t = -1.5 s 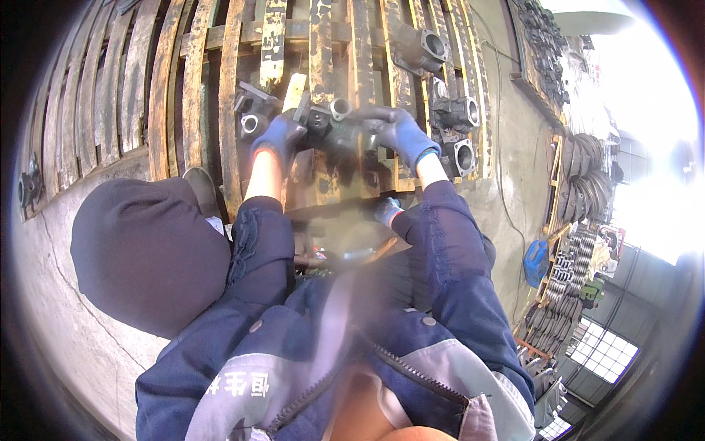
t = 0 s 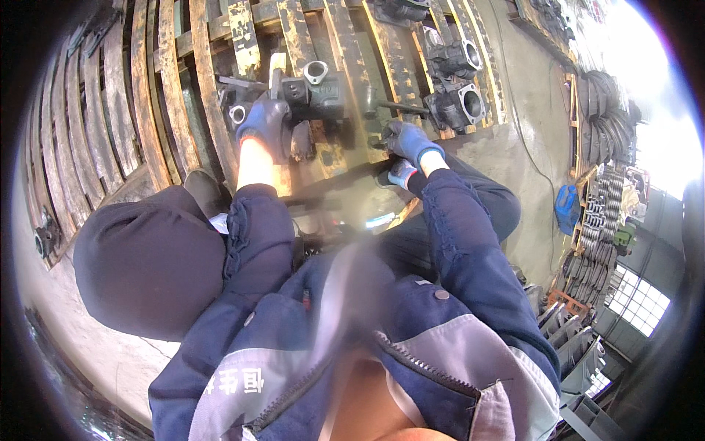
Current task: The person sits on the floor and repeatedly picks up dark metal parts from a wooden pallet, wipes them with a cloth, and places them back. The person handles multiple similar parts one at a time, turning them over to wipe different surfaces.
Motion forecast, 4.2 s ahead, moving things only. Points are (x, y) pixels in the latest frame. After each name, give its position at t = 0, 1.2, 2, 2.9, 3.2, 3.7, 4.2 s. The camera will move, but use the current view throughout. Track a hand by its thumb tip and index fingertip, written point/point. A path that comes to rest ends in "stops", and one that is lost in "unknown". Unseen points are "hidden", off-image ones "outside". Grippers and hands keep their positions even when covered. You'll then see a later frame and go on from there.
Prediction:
dark cast metal housing: (314, 97) (314, 93) outside stops
dark cast metal housing: (456, 108) (456, 108) (456, 108) (445, 105) (463, 96) (325, 92) (296, 105)
left hand: (283, 111)/(283, 107) (293, 102)/(292, 99) (255, 90)/(260, 88) (292, 67)/(283, 47) (229, 80)/(218, 63) (207, 117)/(196, 111) (250, 129)/(243, 121)
right hand: (388, 136)/(383, 129) (338, 93)/(336, 88) (227, 21)/(223, 13) (446, 100)/(450, 98) (481, 74)/(476, 76) (348, 55)/(339, 55) (298, 111)/(305, 106)

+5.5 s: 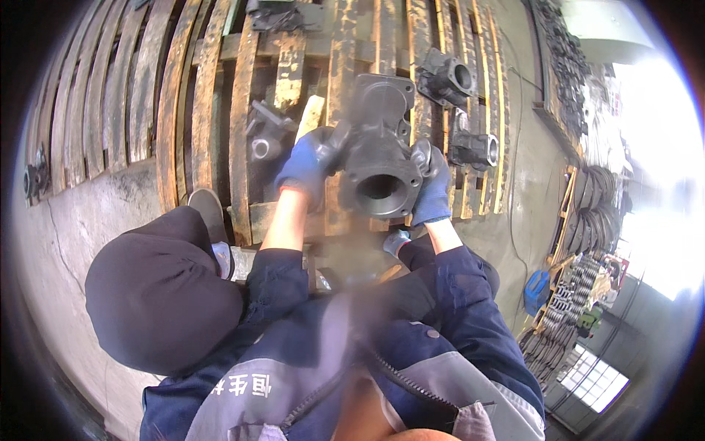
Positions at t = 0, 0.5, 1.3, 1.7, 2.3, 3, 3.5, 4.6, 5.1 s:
dark cast metal housing: (378, 149) (416, 206) (401, 231) (396, 236) (378, 244) (395, 229) (390, 212) (380, 214) (383, 205)
left hand: (346, 130)/(341, 143) (368, 171)/(357, 169) (343, 223)/(345, 216) (335, 214)/(331, 209) (332, 205)/(344, 191) (334, 203)/(335, 196) (335, 202)/(338, 192) (337, 201)/(339, 212) (338, 200)/(343, 205)
right hand: (418, 145)/(409, 150) (448, 171)/(432, 176) (410, 195)/(416, 194) (418, 214)/(426, 202) (429, 240)/(428, 238) (435, 198)/(424, 192) (437, 187)/(422, 182) (421, 191)/(410, 193) (422, 188)/(414, 186)

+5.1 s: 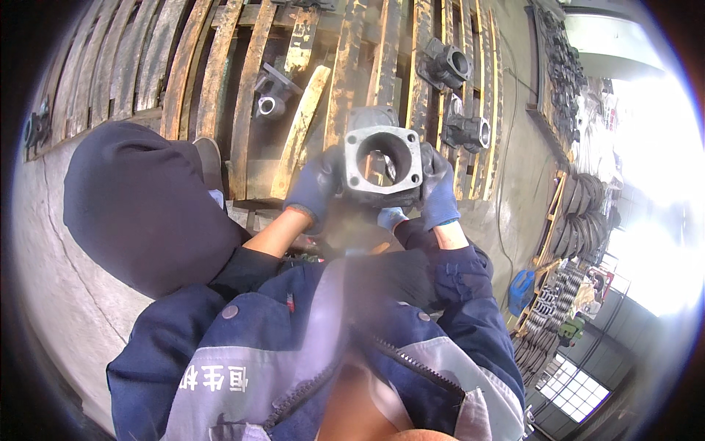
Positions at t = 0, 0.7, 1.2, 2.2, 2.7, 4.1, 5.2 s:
dark cast metal housing: (381, 158) (389, 142) (358, 141) (338, 149) (371, 149) (336, 136) (320, 132)
left hand: (337, 154)/(340, 164) (331, 124)/(343, 142) (312, 116)/(336, 118) (352, 184)/(361, 146) (311, 114)/(339, 131) (313, 144)/(304, 163) (254, 144)/(250, 138)
right hand: (417, 149)/(409, 150) (437, 146)/(428, 135) (401, 179)/(408, 145) (348, 211)/(378, 160) (423, 140)/(409, 138) (345, 144)/(353, 128) (335, 137)/(344, 122)

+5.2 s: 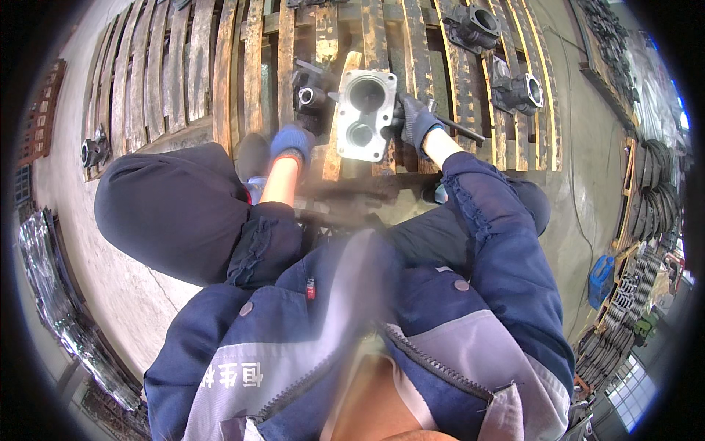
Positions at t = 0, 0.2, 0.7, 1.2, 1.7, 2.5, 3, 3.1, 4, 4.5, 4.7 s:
dark cast metal housing: (367, 115) (350, 111) (349, 111) (349, 95) (346, 90) (357, 91) (363, 96) (362, 92) stops
small hammer with dark handle: (457, 128) (457, 128) (457, 128) (457, 128) (457, 128) (457, 128) (440, 117) (437, 107) (398, 94) (395, 91) (390, 91)
left hand: (302, 133)/(299, 129) (289, 123)/(287, 121) (294, 118)/(287, 114) (343, 112)/(333, 99) (337, 111)/(334, 96) (346, 109)/(340, 101) (340, 102)/(339, 97) (334, 98)/(339, 101) (352, 104)/(350, 89) (345, 101)/(348, 92) (343, 100)/(345, 95)
right hand: (382, 117)/(390, 102) (370, 105)/(375, 97) (372, 97)/(374, 96) (384, 121)/(383, 115) (369, 86)/(372, 86) (437, 91)/(436, 91) (443, 129)/(452, 122) (432, 118)/(441, 119) (398, 110)/(391, 108) (397, 104)/(392, 107) (396, 103)/(389, 105)

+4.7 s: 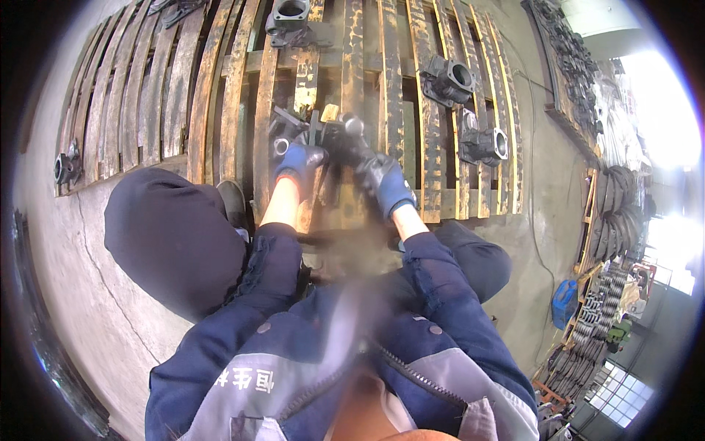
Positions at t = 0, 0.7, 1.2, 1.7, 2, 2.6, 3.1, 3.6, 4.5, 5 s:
dark cast metal housing: (337, 140) (335, 138) (343, 144) (323, 73) (310, 18) (315, 30) stops
dark cast metal housing: (484, 144) (484, 144) (484, 144) (484, 144) (484, 144) (479, 144) (459, 148) (352, 149) (346, 165) (377, 129)
small hammer with dark handle: (365, 150) (412, 144) (429, 162) hidden hidden hidden hidden hidden hidden hidden
left hand: (316, 150)/(318, 145) (319, 156)/(314, 150) (320, 159)/(314, 147) (316, 119)/(306, 118) (305, 129)/(307, 125) (300, 102)/(291, 94) (292, 104)/(288, 86) (291, 163)/(288, 167) (316, 160)/(321, 156) (333, 117)/(338, 120)
right hand: (369, 160)/(361, 161) (405, 153)/(415, 155) (380, 149)/(382, 145) (320, 48)/(323, 43) (315, 30)/(313, 25) (477, 140)/(489, 140) (467, 132)/(473, 135) (337, 138)/(348, 142) (367, 175)/(368, 168) (412, 136)/(407, 136)

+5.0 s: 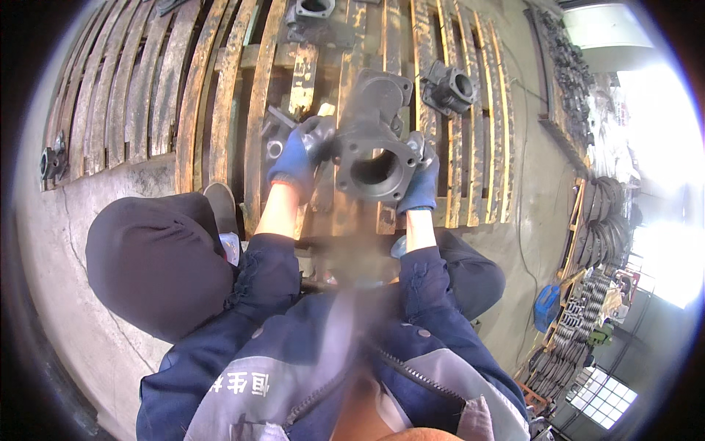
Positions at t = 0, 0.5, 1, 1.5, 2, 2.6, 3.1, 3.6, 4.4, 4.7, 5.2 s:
dark cast metal housing: (376, 138) (393, 191) (386, 212) (381, 217) (393, 218) (381, 201) (376, 206) (381, 212) (388, 196) (379, 189) (341, 193)
left hand: (332, 124)/(337, 127) (337, 175)/(342, 170) (338, 192)/(341, 189) (340, 193)/(339, 184) (329, 192)/(343, 184) (343, 194)/(347, 182) (337, 210)/(340, 204) (344, 203)/(347, 210) (312, 167)/(353, 182) (319, 156)/(342, 181) (338, 206)/(339, 175)
right hand: (410, 146)/(404, 144) (440, 183)/(430, 178) (425, 210)/(423, 209) (456, 219)/(422, 209) (457, 217)/(436, 207) (419, 196)/(420, 189) (424, 201)/(418, 196) (426, 209)/(413, 199) (450, 192)/(427, 191) (403, 214)/(419, 194) (352, 235)/(377, 209)

